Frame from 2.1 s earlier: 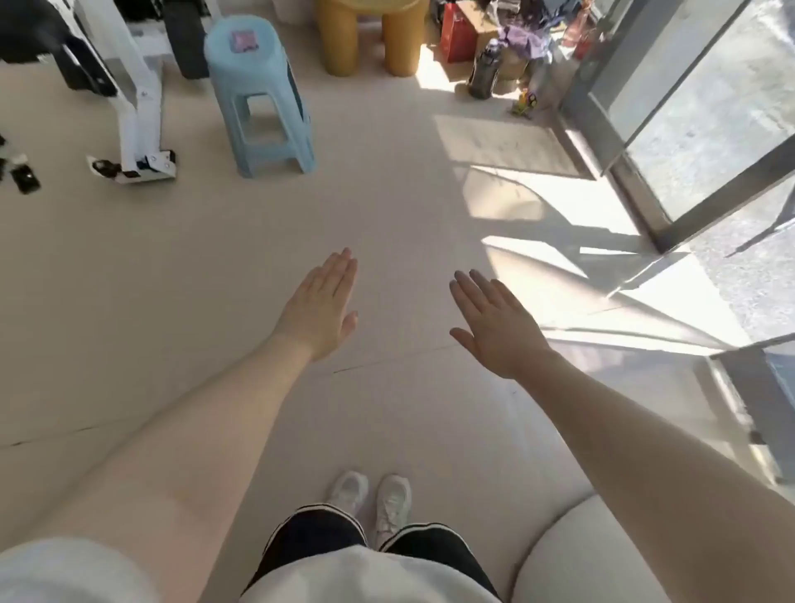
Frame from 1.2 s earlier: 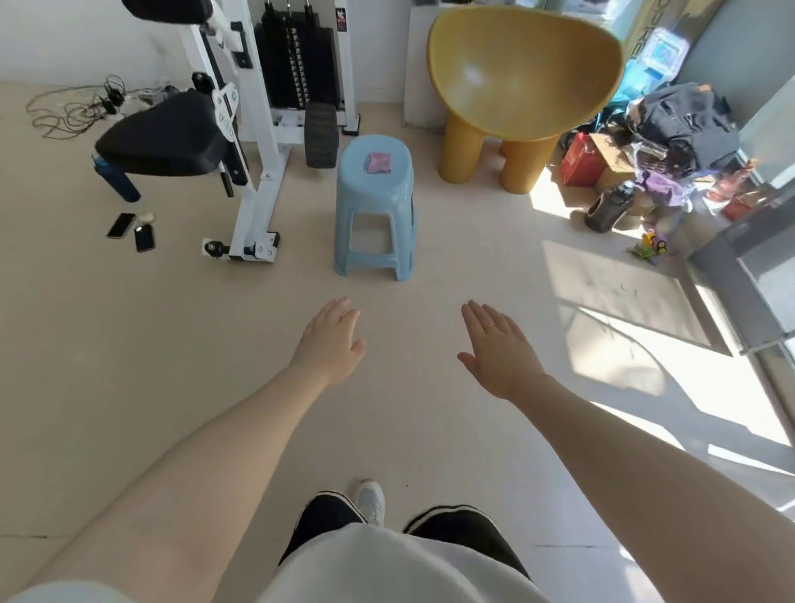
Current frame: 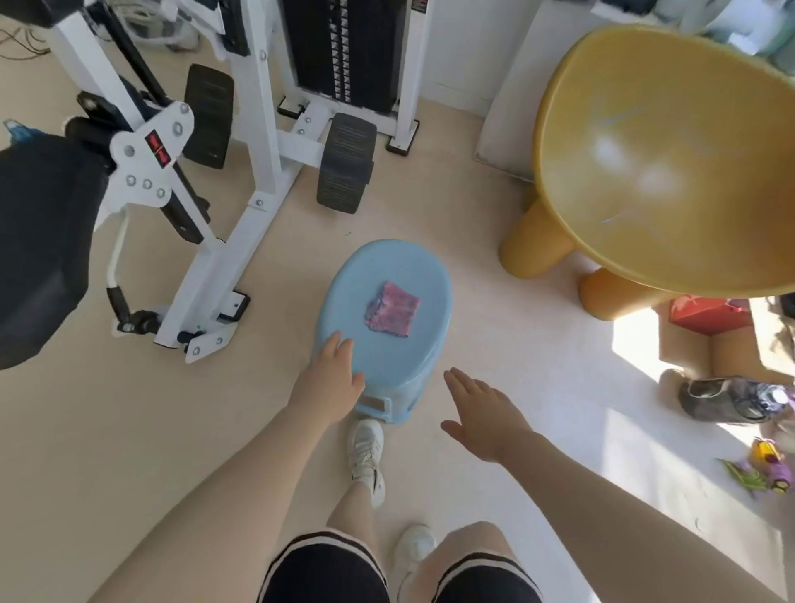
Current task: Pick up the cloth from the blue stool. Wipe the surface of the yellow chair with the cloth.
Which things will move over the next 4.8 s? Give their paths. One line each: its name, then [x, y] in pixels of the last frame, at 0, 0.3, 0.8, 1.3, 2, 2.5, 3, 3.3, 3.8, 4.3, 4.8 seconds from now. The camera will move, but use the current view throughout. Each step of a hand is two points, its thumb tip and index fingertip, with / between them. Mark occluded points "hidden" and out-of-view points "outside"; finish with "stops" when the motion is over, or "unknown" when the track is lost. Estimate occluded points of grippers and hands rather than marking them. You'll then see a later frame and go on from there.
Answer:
small pink-purple cloth: [393, 310] [393, 310] [385, 325] [535, 265] [764, 116] [675, 40] [602, 93] [577, 116] [557, 136] [562, 117] [552, 142]
left hand: [360, 368]/[348, 333] [369, 357]/[359, 315] [366, 379]/[346, 326] [489, 262]/[474, 228] [733, 120]/[738, 118] [656, 38]/[667, 33] [578, 59]/[567, 33] [565, 84]/[542, 80] [557, 95]/[533, 93] [551, 109]/[547, 98] [544, 118]/[533, 105]
right hand: [440, 413]/[444, 361] [407, 321]/[413, 297] [396, 320]/[394, 301] [523, 254]/[527, 231] [769, 122]/[778, 108] [677, 43]/[673, 33] [595, 90]/[596, 102] [578, 125]/[572, 116] [542, 147]/[554, 128] [551, 126]/[556, 114] [542, 153]/[547, 135]

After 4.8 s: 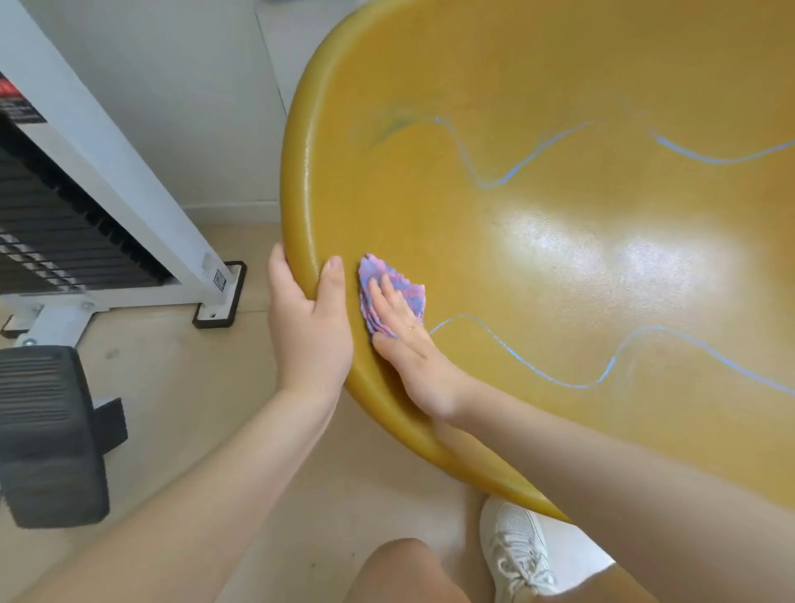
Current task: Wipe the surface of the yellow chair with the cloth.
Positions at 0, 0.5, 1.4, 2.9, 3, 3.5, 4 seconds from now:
small pink-purple cloth: [390, 296] [410, 372] [435, 352] [454, 308] [446, 270] [443, 276] [465, 356]
left hand: [326, 255]/[289, 230] [329, 258]/[295, 233] [325, 270]/[293, 254] [391, 330]/[371, 303] [394, 327]/[373, 301] [401, 360]/[373, 301] [416, 344]/[375, 319]
right hand: [373, 333]/[370, 278] [412, 417]/[392, 357] [424, 410]/[396, 336] [434, 354]/[422, 297] [415, 306]/[419, 259] [426, 301]/[415, 253] [454, 401]/[432, 339]

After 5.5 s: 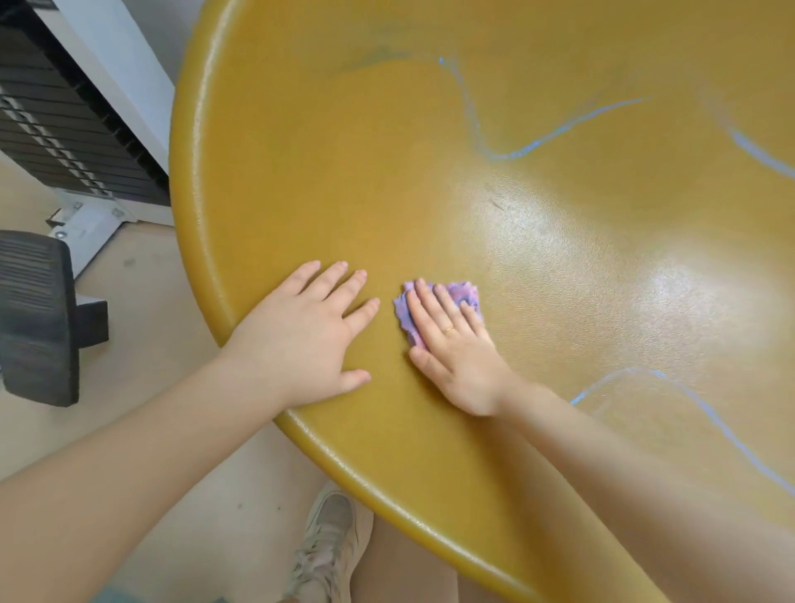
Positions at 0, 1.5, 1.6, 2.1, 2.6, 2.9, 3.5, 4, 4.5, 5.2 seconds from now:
small pink-purple cloth: [436, 313] [496, 250] [507, 233] [478, 377] [535, 249] [504, 398] [537, 287] [526, 354] [550, 341] [555, 318]
left hand: [381, 364]/[389, 281] [408, 403]/[412, 279] [407, 405]/[411, 279] [426, 417]/[444, 292] [438, 418]/[445, 288] [450, 419]/[473, 307] [463, 423]/[479, 312] stops
right hand: [409, 345]/[413, 283] [463, 263]/[475, 222] [474, 245]/[489, 201] [458, 409]/[446, 348] [497, 266]/[511, 223] [474, 431]/[466, 375] [501, 304]/[510, 257] [505, 381]/[486, 328] [515, 363]/[512, 309] [516, 321]/[531, 284]

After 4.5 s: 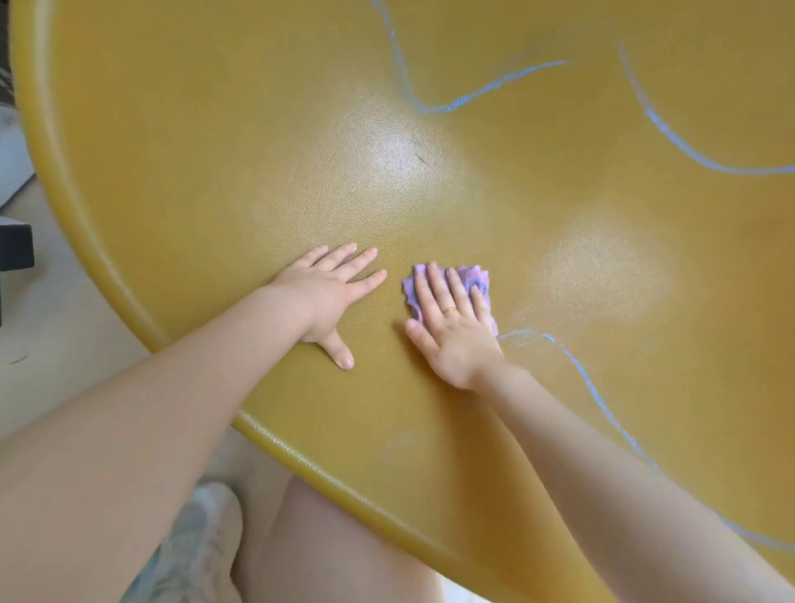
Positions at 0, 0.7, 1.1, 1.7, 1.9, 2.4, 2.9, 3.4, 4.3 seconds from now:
small pink-purple cloth: [447, 298] [463, 279] [349, 439] [477, 394] [432, 462] [519, 291] [472, 379] [570, 271] [594, 279]
left hand: [355, 367]/[386, 265] [356, 366]/[387, 264] [358, 368]/[386, 272] [385, 400]/[422, 298] [407, 387]/[445, 295] [420, 360]/[453, 262] [424, 348]/[456, 255] [426, 347]/[468, 266] [451, 368]/[494, 279]
right hand: [407, 315]/[421, 266] [426, 278]/[447, 245] [306, 475]/[346, 398] [436, 385]/[472, 353] [394, 502]/[433, 417] [487, 286]/[505, 252] [441, 401]/[452, 349] [530, 274]/[556, 234] [554, 278]/[580, 242]

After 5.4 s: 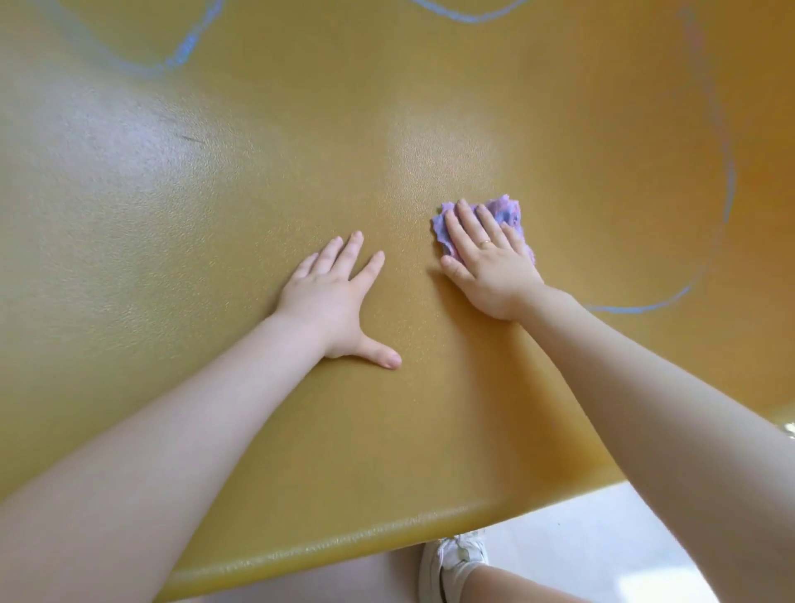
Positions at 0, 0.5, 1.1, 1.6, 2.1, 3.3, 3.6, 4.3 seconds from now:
small pink-purple cloth: [479, 233] [521, 413] [554, 389] [552, 291] [559, 277] [446, 236] [524, 211] [603, 255]
left hand: [402, 361]/[385, 242] [435, 398]/[408, 281] [447, 389]/[425, 285] [449, 389]/[437, 286] [476, 348]/[433, 272] [296, 253]/[300, 225] [367, 269]/[366, 232] [522, 341]/[501, 241]
right hand: [443, 253]/[448, 206] [523, 473]/[473, 372] [504, 409]/[514, 350] [515, 300]/[517, 256] [523, 306]/[514, 254] [412, 253]/[407, 207] [488, 226]/[491, 181] [577, 282]/[567, 255]

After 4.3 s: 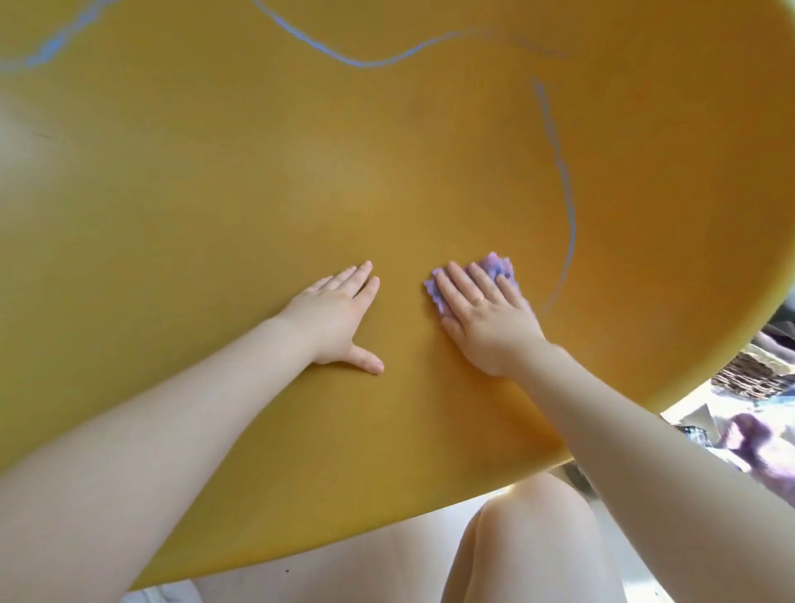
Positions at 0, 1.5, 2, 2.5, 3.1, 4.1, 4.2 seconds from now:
small pink-purple cloth: [470, 288] [614, 288] [493, 309] [667, 188] [503, 231] [493, 225] [500, 219]
left hand: [386, 366]/[379, 269] [418, 350]/[399, 255] [419, 350]/[400, 260] [452, 295]/[461, 203] [448, 282]/[462, 182] [450, 281]/[454, 179] [449, 280]/[454, 180]
right hand: [442, 312]/[444, 286] [575, 313]/[583, 289] [452, 318]/[466, 272] [622, 212]/[637, 182] [467, 243]/[476, 210] [463, 244]/[465, 217] [477, 240]/[475, 215]

